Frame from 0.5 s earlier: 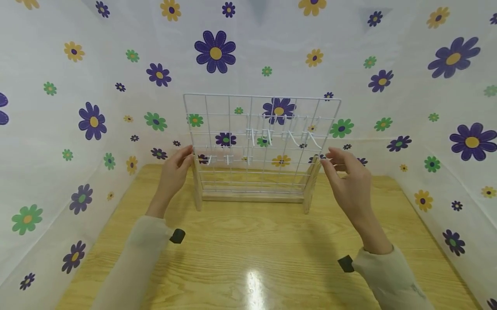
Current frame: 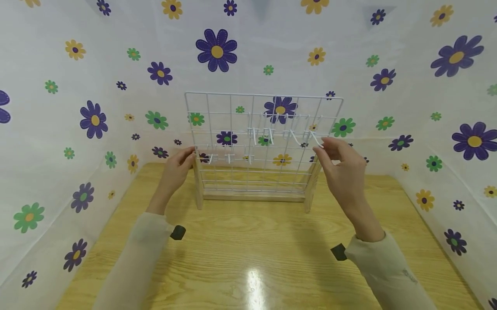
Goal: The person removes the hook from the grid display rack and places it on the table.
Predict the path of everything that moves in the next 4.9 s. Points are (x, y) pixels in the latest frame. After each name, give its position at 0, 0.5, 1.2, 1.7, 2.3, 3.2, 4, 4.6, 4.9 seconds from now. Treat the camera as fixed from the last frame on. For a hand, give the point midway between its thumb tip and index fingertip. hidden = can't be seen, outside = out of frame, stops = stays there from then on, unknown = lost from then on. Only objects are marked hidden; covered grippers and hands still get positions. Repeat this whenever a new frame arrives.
white wire hook: (314, 135) (314, 135) (315, 134) (320, 130) (332, 138) (346, 176) (344, 204) (340, 218) (337, 221)
right hand: (317, 145) (317, 145) (321, 143) (327, 139) (342, 150) (356, 187) (353, 212) (347, 223) (346, 225)

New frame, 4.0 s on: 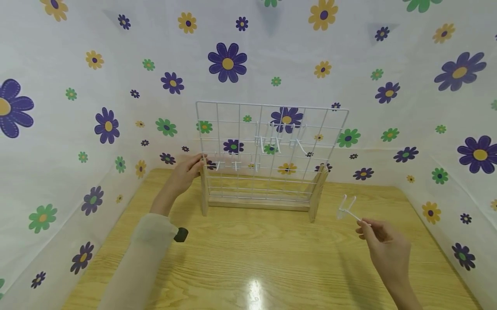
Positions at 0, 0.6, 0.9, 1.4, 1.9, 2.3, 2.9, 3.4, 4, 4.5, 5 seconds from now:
white wire hook: (349, 213) (345, 227) (343, 231) (340, 236) (342, 239) (341, 240) (343, 242) (343, 244) stops
right hand: (359, 221) (353, 233) (352, 234) (351, 237) (352, 239) (354, 242) (356, 254) (353, 259) (348, 263) stops

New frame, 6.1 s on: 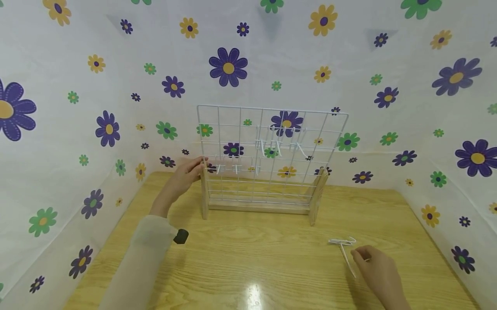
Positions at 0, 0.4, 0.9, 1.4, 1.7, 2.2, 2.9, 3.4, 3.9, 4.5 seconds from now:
white wire hook: (299, 147) (299, 147) (299, 147) (299, 147) (299, 147) (300, 147) (303, 146) (307, 140) (312, 137) (329, 148)
right hand: (352, 250) (347, 222) (333, 193) (319, 172) (312, 162) (303, 156) (306, 151) (315, 145) (322, 145) (342, 158)

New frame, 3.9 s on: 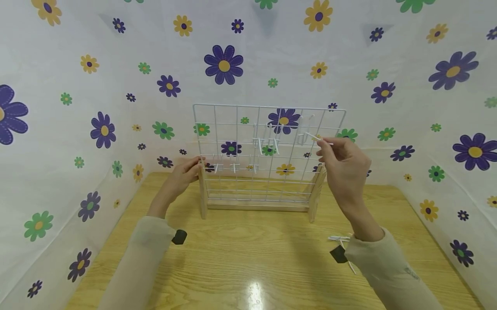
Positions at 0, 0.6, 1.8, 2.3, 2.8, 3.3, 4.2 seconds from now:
white wire hook: (310, 134) (327, 145) (355, 185) (356, 202) (350, 217) (338, 226) (317, 236)
right hand: (320, 142) (340, 155) (368, 194) (367, 212) (360, 226) (349, 235) (327, 241)

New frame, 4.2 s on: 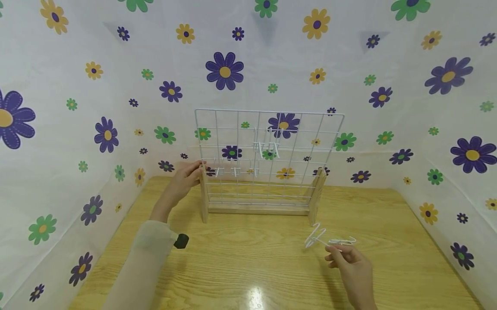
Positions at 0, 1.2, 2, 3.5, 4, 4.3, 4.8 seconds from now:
white wire hook: (318, 239) (313, 244) (311, 248) stops
right hand: (328, 244) (322, 247) (320, 261) (313, 269) (312, 270) (312, 267) (315, 250)

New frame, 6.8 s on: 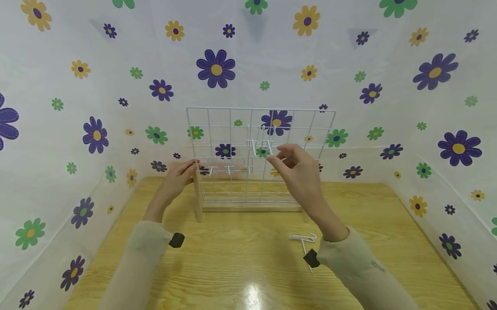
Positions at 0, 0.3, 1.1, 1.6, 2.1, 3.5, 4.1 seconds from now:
white wire hook: (269, 146) (269, 146) (272, 139) (276, 137) (287, 144) (299, 186) (294, 207)
right hand: (273, 155) (270, 153) (280, 148) (287, 145) (302, 155) (313, 196) (304, 216)

